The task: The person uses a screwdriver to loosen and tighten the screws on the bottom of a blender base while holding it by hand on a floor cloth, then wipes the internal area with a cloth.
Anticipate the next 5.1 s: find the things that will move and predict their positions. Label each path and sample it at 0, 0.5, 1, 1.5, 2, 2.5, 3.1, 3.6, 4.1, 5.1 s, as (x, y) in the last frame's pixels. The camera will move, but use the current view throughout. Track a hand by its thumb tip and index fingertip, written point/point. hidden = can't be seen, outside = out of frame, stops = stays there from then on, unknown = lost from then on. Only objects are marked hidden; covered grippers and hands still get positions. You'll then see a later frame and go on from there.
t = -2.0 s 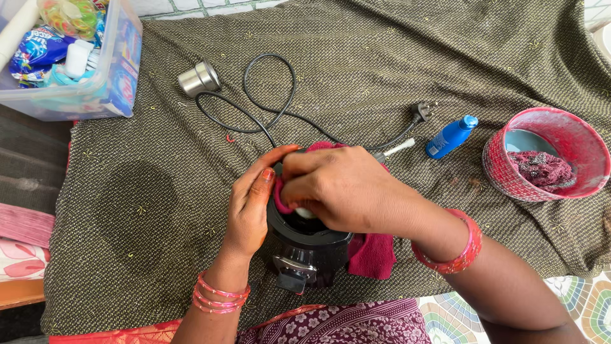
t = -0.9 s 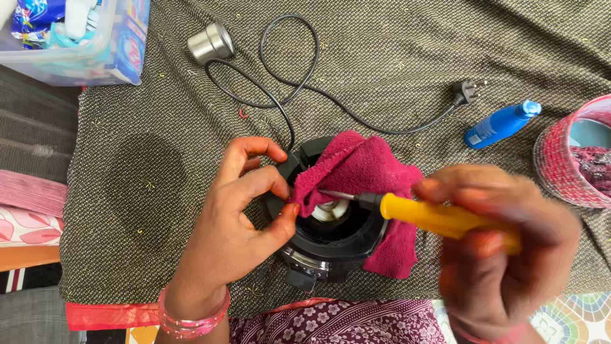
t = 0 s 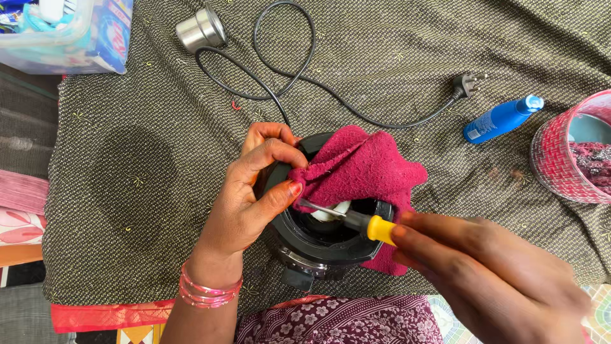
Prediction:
black blender base: (323, 222) (323, 223) (321, 221) (321, 217) (320, 210) (287, 205) (308, 213) (320, 209) (329, 208) (335, 202)
maroon cloth: (363, 176) (362, 176) (353, 172) (352, 163) (353, 152) (319, 154) (331, 158) (333, 155) (341, 157) (318, 153)
yellow-handled screwdriver: (374, 226) (366, 229) (366, 193) (356, 203) (357, 202) (341, 238) (402, 227) (398, 201) (394, 179) (356, 170)
left hand: (302, 190)/(302, 172) (289, 170)/(303, 160) (277, 170)/(284, 126) (272, 174)/(289, 128) (275, 165)/(294, 129) (210, 175)/(295, 120) (264, 151)/(309, 136) (267, 143)/(315, 137) (281, 140)/(319, 134) (290, 134)/(322, 131)
right hand: (411, 266)/(406, 234) (399, 249)/(399, 219) (408, 198)/(393, 174) (396, 222)/(380, 189) (397, 247)/(351, 191) (328, 274)/(301, 231) (373, 261)/(354, 210) (373, 231)/(365, 208) (427, 242)/(383, 174) (312, 193)/(317, 164)

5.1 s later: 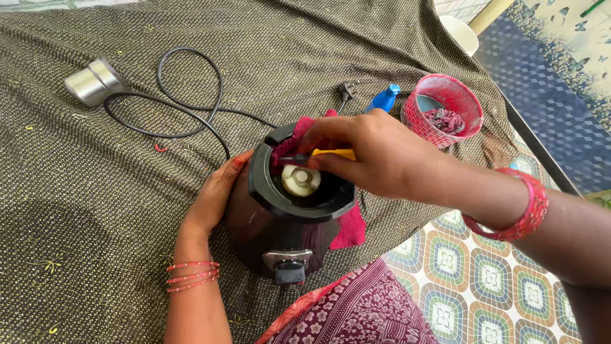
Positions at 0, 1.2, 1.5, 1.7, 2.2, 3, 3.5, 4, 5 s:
black blender base: (291, 205) (287, 209) (289, 210) (289, 210) (292, 209) (282, 209) (286, 212) (279, 212) (281, 216)
maroon cloth: (305, 136) (319, 150) (311, 145) (311, 145) (313, 148) (309, 150) (318, 141) (314, 127) (327, 140)
yellow-handled screwdriver: (317, 155) (271, 125) (252, 113) (237, 110) (241, 116) (339, 192) (334, 213) (326, 194) (324, 180)
right hand: (311, 165)/(303, 147) (255, 142)/(256, 132) (219, 119)/(241, 105) (171, 101)/(216, 87) (170, 110)/(169, 97) (321, 212)/(320, 189) (320, 225)/(319, 201) (320, 197)/(309, 175) (320, 207)/(311, 187)

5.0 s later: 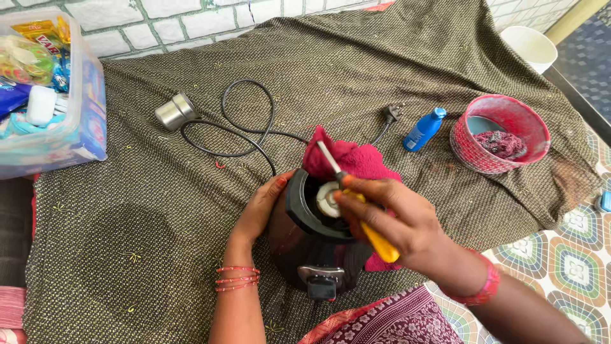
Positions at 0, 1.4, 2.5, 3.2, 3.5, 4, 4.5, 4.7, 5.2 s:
black blender base: (320, 233) (328, 221) (331, 238) (329, 228) (331, 232) (345, 215) (303, 172) (296, 162) (292, 155)
maroon cloth: (351, 162) (410, 218) (289, 255) (408, 279) (405, 269) (445, 254) (402, 208) (393, 195) (381, 221)
yellow-handled screwdriver: (357, 201) hidden hidden (426, 193) stops
left hand: (281, 179)/(297, 174) (282, 180)/(287, 168) (284, 198)/(286, 181) (274, 277)/(260, 233) (305, 308)/(271, 233) (319, 277)/(279, 217) (293, 224)/(256, 186) (279, 212)/(241, 170) (267, 202)/(247, 181)
right hand: (344, 223)/(334, 204) (447, 207)/(447, 197) (353, 163)/(339, 146) (395, 271)/(383, 253) (369, 261)/(360, 237) (389, 234)/(382, 207) (358, 160)/(348, 155) (352, 176)/(350, 165) (384, 192)/(395, 202)

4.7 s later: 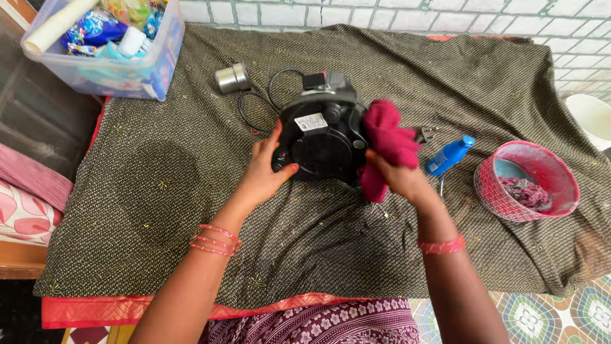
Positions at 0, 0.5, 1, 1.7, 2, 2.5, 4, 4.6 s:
maroon cloth: (388, 143) (371, 173) (352, 209) (372, 210) stops
yellow-handled screwdriver: (441, 187) (441, 187) (441, 187) (441, 187) (441, 187) (435, 198) (323, 170) (324, 169)
left hand: (296, 169)/(277, 121) (289, 159)/(278, 138) (292, 157)/(274, 139) (290, 158)/(286, 144) (290, 158)/(286, 147) (291, 158)/(286, 144) (289, 158)/(287, 149) (290, 158)/(287, 150)
right hand: (369, 156)/(371, 149) (395, 183)/(403, 198) (398, 211)/(408, 213) (375, 202)/(384, 199) (377, 208)/(383, 201) (427, 210)/(445, 197) (334, 194)/(340, 168) (332, 192)/(340, 166)

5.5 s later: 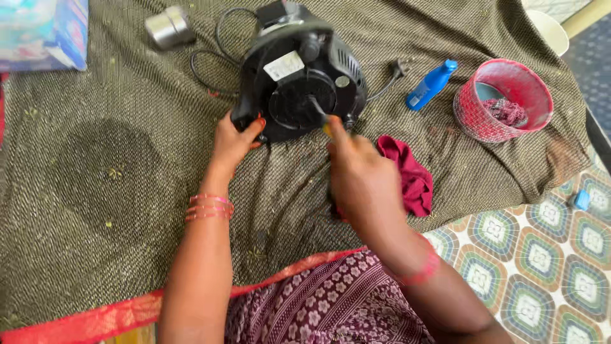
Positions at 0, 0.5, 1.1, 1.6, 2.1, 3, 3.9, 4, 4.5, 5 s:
black blender base: (302, 76) (302, 74) (303, 74) (308, 76) (301, 76) (327, 87) (274, 73) (264, 71) (269, 65) (266, 66)
yellow-handled screwdriver: (325, 122) (354, 170) (411, 134) (409, 129) (396, 141) (372, 169) (359, 138) (355, 130) (350, 119) (349, 113)
left hand: (262, 121)/(257, 115) (263, 119)/(259, 112) (265, 119)/(257, 108) (273, 123)/(255, 93) (256, 115)/(217, 73) (332, 64)/(318, 8) (258, 37)/(234, 15) (251, 38)/(222, 26) (329, 6)/(292, 21) (324, 15)/(296, 19)
right hand: (332, 148)/(332, 118) (355, 183)/(358, 159) (409, 143)/(415, 126) (419, 132)/(412, 126) (400, 143)/(390, 143) (378, 178)/(374, 155) (363, 140)/(349, 129) (363, 132)/(350, 119) (348, 130)/(347, 102) (356, 110)/(335, 102)

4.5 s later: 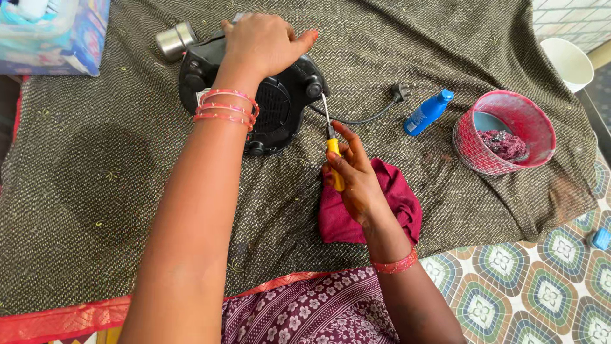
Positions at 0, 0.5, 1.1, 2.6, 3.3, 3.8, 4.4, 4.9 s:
black blender base: (260, 88) (256, 89) (258, 86) (288, 103) (300, 116) (299, 111) (287, 110) (283, 107)
yellow-handled screwdriver: (332, 143) (331, 138) (346, 126) (333, 33) (392, 123) (367, 140) (354, 144) (359, 126)
left hand: (316, 36)/(285, 48) (312, 45)/(288, 46) (325, 64)/(306, 49) (211, 134)/(244, 131) (329, 50)/(333, 50) (336, 68)/(336, 74) (337, 74)/(337, 81) (345, 62)/(332, 92)
right hand: (330, 154)/(333, 126) (339, 135)/(319, 126) (348, 117)/(344, 111) (329, 64)/(327, 32) (392, 140)/(393, 113) (377, 148)/(358, 130) (365, 145)/(349, 133) (359, 142)/(365, 123)

